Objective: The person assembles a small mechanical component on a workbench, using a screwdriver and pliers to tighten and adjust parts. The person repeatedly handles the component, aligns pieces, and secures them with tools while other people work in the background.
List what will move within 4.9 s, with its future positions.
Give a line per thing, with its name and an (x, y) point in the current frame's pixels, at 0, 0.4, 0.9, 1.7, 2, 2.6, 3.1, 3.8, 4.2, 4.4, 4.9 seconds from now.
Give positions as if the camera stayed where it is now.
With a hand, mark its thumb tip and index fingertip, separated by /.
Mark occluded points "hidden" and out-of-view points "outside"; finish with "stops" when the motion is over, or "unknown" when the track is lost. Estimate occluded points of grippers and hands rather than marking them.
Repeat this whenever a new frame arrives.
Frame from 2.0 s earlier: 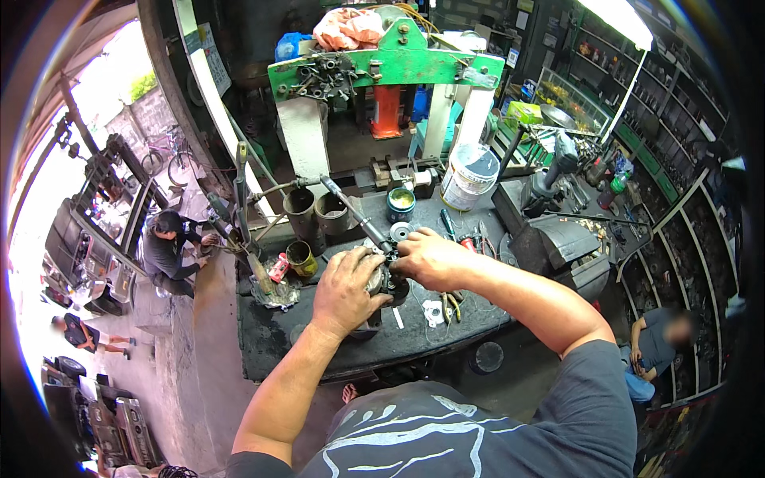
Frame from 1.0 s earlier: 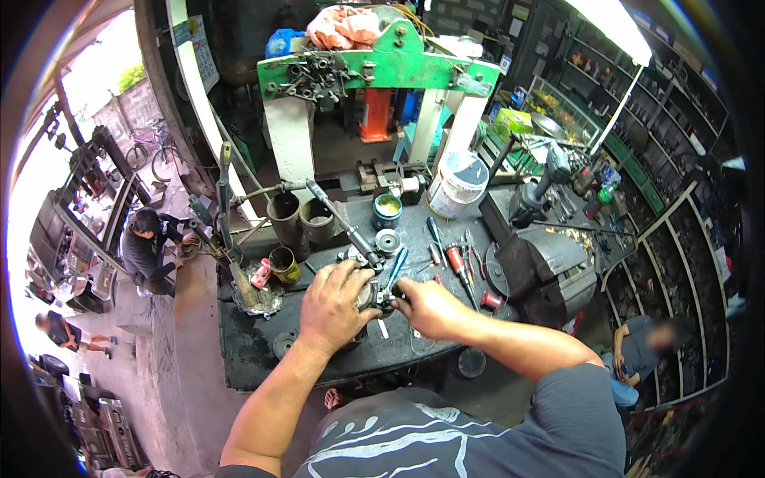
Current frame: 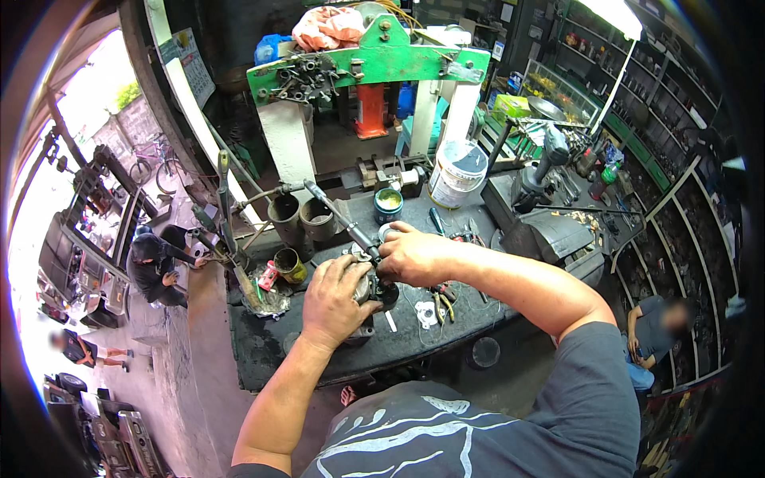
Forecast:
small silver wrench: (389, 277) (393, 283) (391, 283) hidden hidden hidden hidden (404, 311) (392, 301) (388, 276) (386, 295)
right hand: (387, 286)/(390, 278) (391, 289)/(399, 285) (391, 292)/(399, 285) (394, 277)/(387, 275) (392, 291)/(397, 288) (388, 290)/(393, 285) (387, 287)/(391, 277) (385, 294)/(390, 310) (384, 297)/(390, 301) (395, 279)/(392, 265) (388, 298)/(377, 283)

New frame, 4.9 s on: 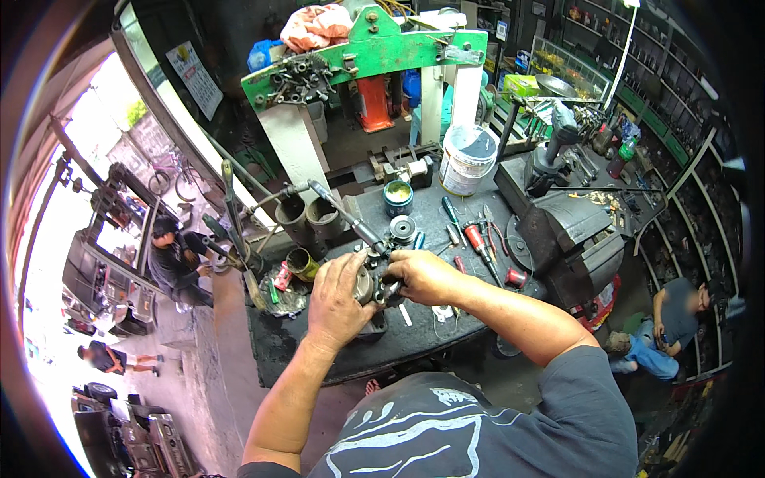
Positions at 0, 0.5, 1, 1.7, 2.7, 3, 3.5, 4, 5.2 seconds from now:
dark metal starter motor: (371, 290) (366, 294) (364, 296) (364, 295) (364, 294) (363, 295) (364, 294) (360, 296) (342, 299)
small silver wrench: (394, 290) (385, 297) (384, 301) (379, 298) (386, 301) (382, 302) (387, 304) (383, 304) (449, 344)
left hand: (375, 298)/(362, 253) (371, 300)/(361, 256) (369, 300)/(358, 258) (368, 298)/(358, 259) (368, 298)/(357, 259) (369, 300)/(357, 260) (368, 304)/(357, 261) (363, 304)/(355, 260) (334, 293)/(316, 260)
right hand: (397, 293)/(384, 279) (391, 295)/(381, 281) (387, 296)/(377, 282) (386, 296)/(375, 284) (383, 294)/(375, 280) (382, 295)/(373, 282) (382, 297)/(374, 282) (379, 294)/(372, 282) (443, 338)/(446, 327)

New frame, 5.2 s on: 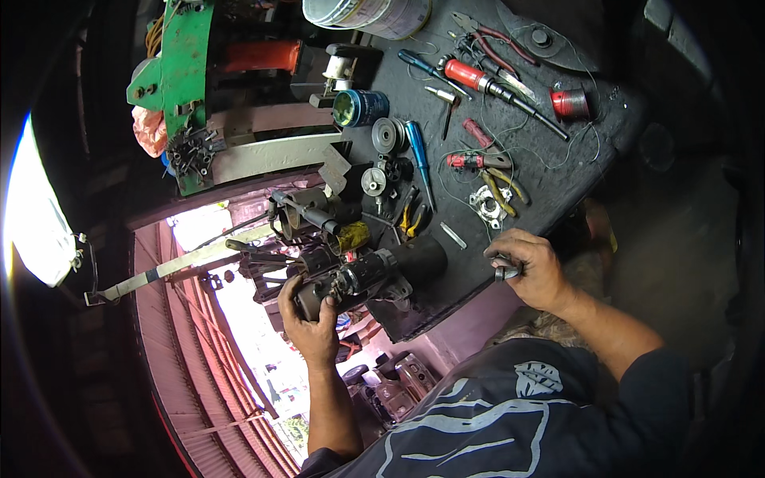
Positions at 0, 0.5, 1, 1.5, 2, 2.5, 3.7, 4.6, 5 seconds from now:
dark metal starter motor: (349, 288) (348, 286) (352, 284) (352, 280) (346, 288) (354, 268) (358, 262) (338, 299) (340, 288)
small silver wrench: (507, 272) (501, 277) (502, 278) (495, 287) (499, 276) (452, 288) (476, 260) (382, 259) (356, 260)
left hand: (329, 296)/(299, 279) (329, 296)/(308, 281) (341, 303)/(322, 284) (346, 297)/(318, 283) (323, 314)/(287, 283) (313, 249)/(307, 239) (314, 242)/(307, 231) (357, 302)/(317, 282) (370, 292)/(312, 279)
right hand: (499, 264)/(489, 253) (497, 265)/(491, 257) (495, 266)/(492, 256) (490, 276)/(488, 264) (486, 266)/(485, 257) (434, 280)/(433, 270) (468, 265)/(467, 254) (390, 267)/(377, 250) (366, 270)/(357, 259)

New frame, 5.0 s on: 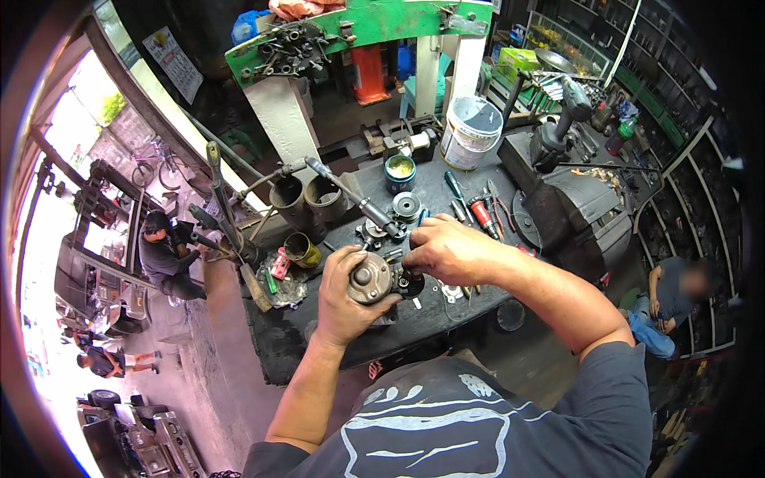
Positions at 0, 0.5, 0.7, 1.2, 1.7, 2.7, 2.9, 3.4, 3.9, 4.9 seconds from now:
dark metal starter motor: (375, 280) (379, 279) (377, 279) (375, 277) (376, 277) (402, 278) (401, 278) (397, 285) (386, 296) (389, 290)
small silver wrench: (409, 264) (418, 268) (417, 272) (414, 282) (414, 269) hidden hidden hidden (425, 307) (422, 268)
left hand: (395, 297)/(363, 255) (400, 296)/(360, 259) (400, 295)/(360, 258) (400, 296)/(359, 257) (402, 300)/(361, 256) (398, 254)/(392, 228) (397, 254)/(391, 229) (390, 264)/(390, 245) (390, 265)/(385, 258) (396, 266)/(391, 256)
right hand: (419, 275)/(409, 264) (427, 272)/(418, 265) (423, 267)/(412, 264) (418, 290)/(427, 284) (421, 280)/(420, 269) (427, 258)/(415, 253) (425, 262)/(413, 255) (425, 271)/(408, 256) (408, 283)/(409, 297) (419, 274)/(428, 273)

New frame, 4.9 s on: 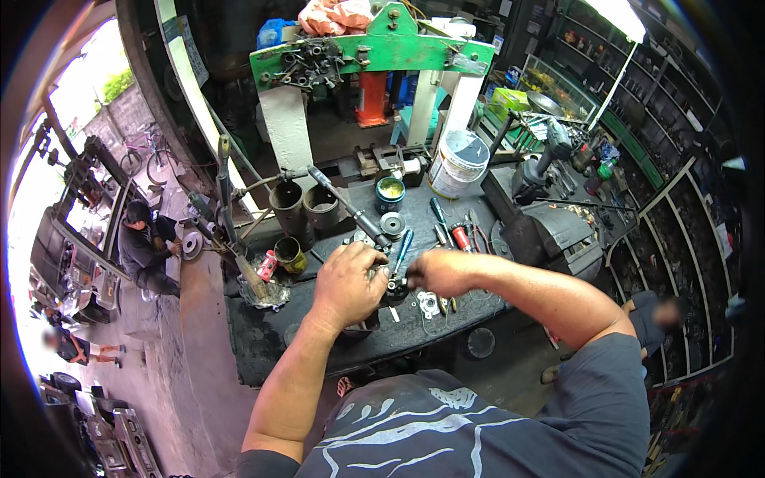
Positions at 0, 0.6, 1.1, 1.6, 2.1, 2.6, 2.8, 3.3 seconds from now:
small silver wrench: (406, 278) (403, 313) (410, 277) (403, 291) (434, 273) (428, 319) stops
left hand: (385, 272)/(382, 262) (386, 270)/(382, 261) (385, 271)/(382, 262) (381, 272)/(380, 261) (381, 291)/(378, 279) (363, 298)/(368, 282) (356, 299)/(366, 283) (350, 299)/(351, 286)
right hand: (404, 283)/(411, 284) (393, 291)/(390, 305) (410, 283)/(413, 282) (404, 299)/(406, 294) (434, 277)/(433, 274) (433, 323)/(428, 319) stops

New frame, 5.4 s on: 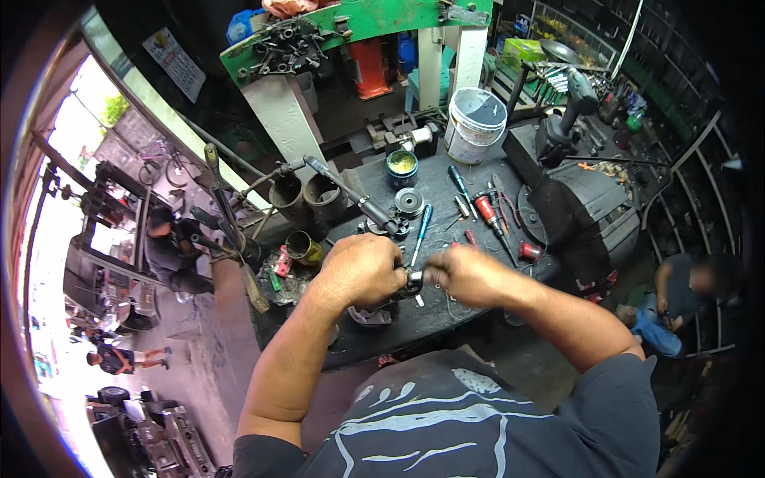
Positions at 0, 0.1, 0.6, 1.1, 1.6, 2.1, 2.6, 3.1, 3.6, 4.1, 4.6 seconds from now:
small silver wrench: (423, 275) (423, 264) (412, 312) (417, 308) (464, 258) (482, 291) (460, 294) (413, 304) (421, 263) (408, 311) (412, 303)
left hand: (398, 276)/(391, 270) (399, 273)/(392, 267) (399, 269)/(393, 263) (399, 269)/(394, 261) (388, 282)/(387, 267) (372, 290)/(373, 275) (368, 288)/(369, 272) (384, 273)/(376, 269) (395, 276)/(384, 269) stops
right hand: (410, 288)/(410, 291) (420, 268)/(422, 267) (405, 296)/(403, 306) (408, 299)/(408, 304) (470, 266)/(468, 262) (486, 293)/(480, 291) (468, 302)/(457, 304) (408, 301)/(399, 308) (418, 272)/(419, 273) (405, 305)/(401, 311) (409, 297)/(401, 307)

